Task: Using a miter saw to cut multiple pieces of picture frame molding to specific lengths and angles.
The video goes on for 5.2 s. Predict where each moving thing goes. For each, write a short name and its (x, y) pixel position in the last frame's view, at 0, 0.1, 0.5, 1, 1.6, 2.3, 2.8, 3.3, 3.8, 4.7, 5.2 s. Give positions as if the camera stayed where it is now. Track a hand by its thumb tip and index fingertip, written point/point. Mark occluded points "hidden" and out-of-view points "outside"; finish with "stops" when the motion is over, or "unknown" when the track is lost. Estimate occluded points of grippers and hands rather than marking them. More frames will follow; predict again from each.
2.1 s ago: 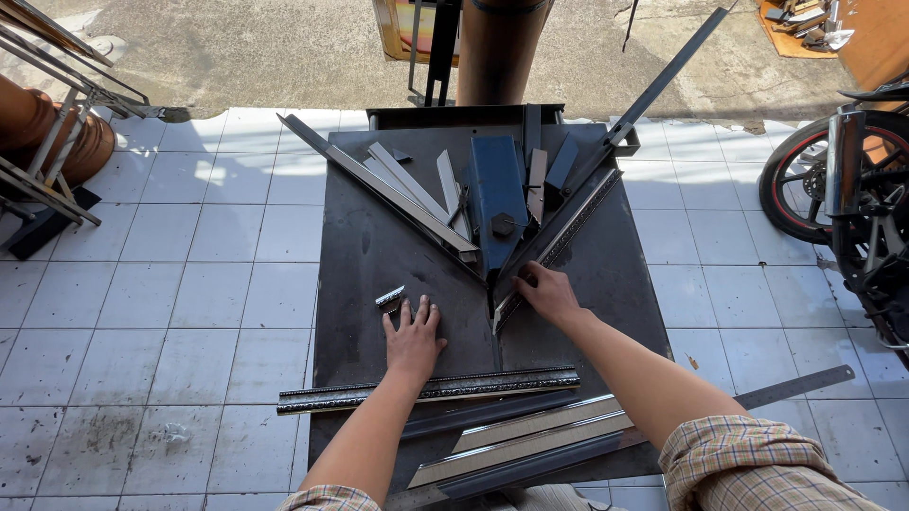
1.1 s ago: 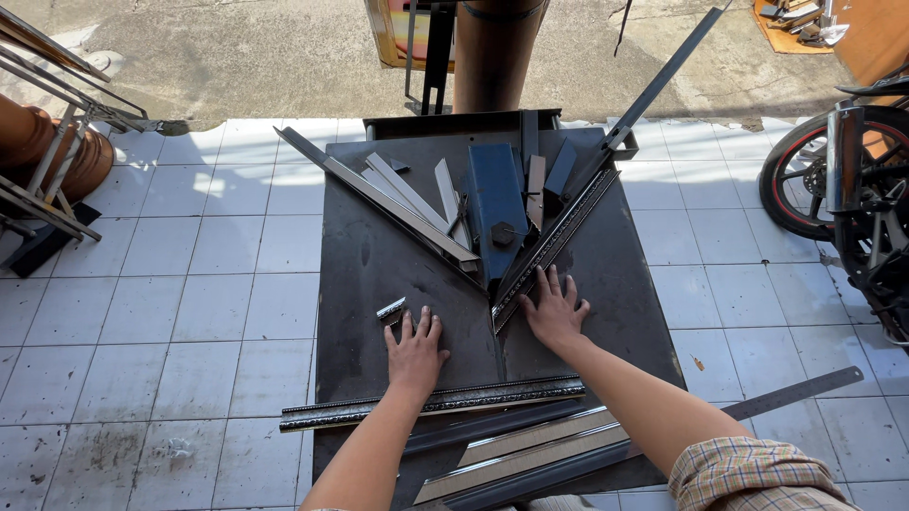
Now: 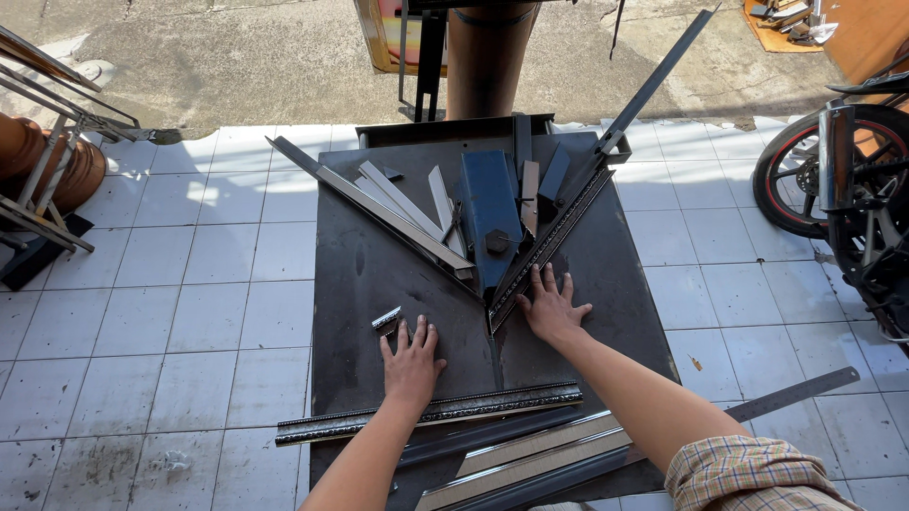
black and silver molding strip with tan back: (551, 244) (551, 242) (552, 243) (548, 234) (545, 217) (575, 230) (584, 213) (584, 209) (571, 211) stops
left hand: (445, 363)/(433, 330) (445, 363)/(433, 330) (445, 362)/(434, 329) (443, 349)/(432, 317) (438, 325)/(428, 295) (561, 270)/(561, 266) (572, 248)/(574, 239) (575, 244)/(575, 235) (576, 238)/(575, 232) stops
right hand: (520, 296)/(533, 267) (520, 297)/(534, 267) (521, 296)/(534, 271) (529, 292)/(526, 264) (528, 266)/(520, 243) (546, 291)/(548, 278) (564, 289)/(563, 300) (613, 168)/(620, 159) (597, 147)/(603, 149) (596, 142)/(598, 151) (607, 140)/(614, 131)

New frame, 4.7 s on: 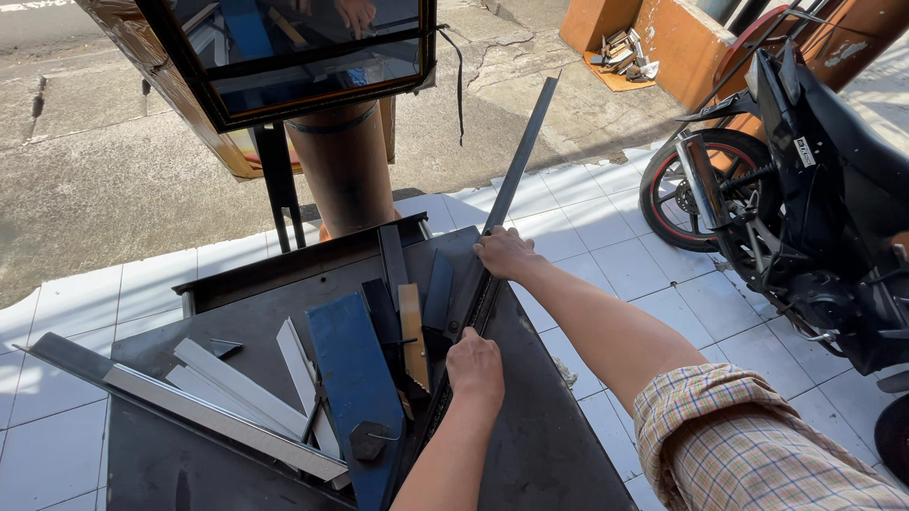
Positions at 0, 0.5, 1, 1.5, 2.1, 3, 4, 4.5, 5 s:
black and silver molding strip with tan back: (463, 341) (464, 335) (464, 334) (463, 334) (458, 338) (452, 345) (453, 352) (443, 405) (474, 437)
small metal sliding stop block: (487, 246) (489, 247) hidden hidden hidden hidden (492, 252) (486, 271) (486, 271)
left hand: (476, 371)/(473, 362) (472, 370)/(471, 362) (473, 371)/(471, 361) (472, 372)/(470, 365) (471, 375)/(470, 364) (470, 376)/(469, 365) (476, 382)/(469, 350) outside outside
right hand: (472, 245)/(478, 250) (483, 239)/(489, 225) (482, 239)/(487, 217) (486, 241)/(491, 233) (485, 233)/(496, 229) (465, 263)/(481, 238) (488, 255)/(499, 246) outside/(419, 454) outside

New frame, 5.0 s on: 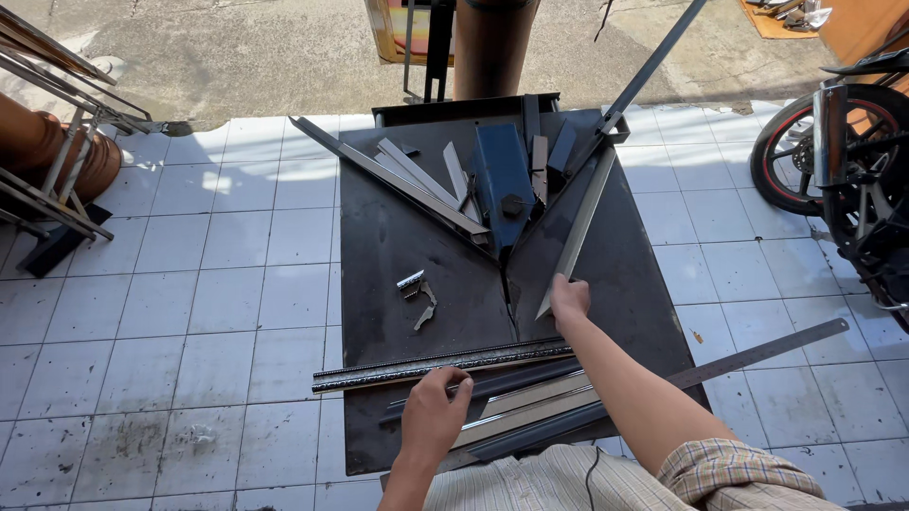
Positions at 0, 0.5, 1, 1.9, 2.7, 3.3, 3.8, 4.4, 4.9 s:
black and silver molding strip with tan back: (579, 230) (439, 328) (340, 443) (435, 345) (432, 350) (451, 354) (451, 348) (450, 346) (443, 340)
dark mitered molding strip: (486, 387) (486, 387) (472, 391) (443, 288) (431, 332) (452, 335) (453, 330) (452, 328) (447, 323)
left hand: (468, 382)/(468, 381) (388, 304)/(415, 294) (248, 495)/(283, 458) (370, 339)/(406, 324) (408, 328)/(426, 330) (373, 329)/(390, 332) (373, 327)/(388, 320) (368, 328)/(386, 322) (362, 323)/(380, 316)
right hand: (562, 279)/(559, 286) (533, 346)/(547, 360) (506, 394)/(493, 372) (506, 302)/(498, 295) (482, 360)/(476, 340) (496, 353)/(485, 339) (499, 351)/(491, 335) (498, 347)/(492, 337) (496, 341)/(491, 331)

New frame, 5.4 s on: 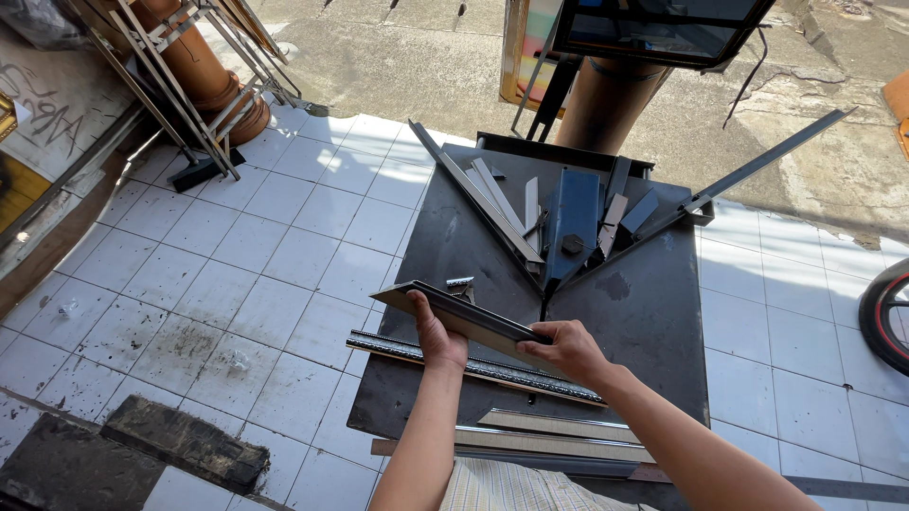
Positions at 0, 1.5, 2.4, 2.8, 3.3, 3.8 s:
black and silver molding strip with tan back: (473, 331) (465, 323) (450, 299) (446, 298) stops
dark mitered molding strip: (480, 315) (467, 305) (453, 285) (445, 289) (447, 285) (452, 283)
left hand: (411, 285)/(427, 289) (359, 280)/(380, 281) (337, 265)/(365, 271) (324, 273)/(346, 270) (331, 260)/(359, 265) (339, 235)/(361, 239)
right hand: (519, 344)/(518, 337) (547, 326)/(542, 315) (564, 319)/(564, 296) (558, 327)/(556, 304) (564, 329)/(562, 314) (575, 340)/(564, 314)

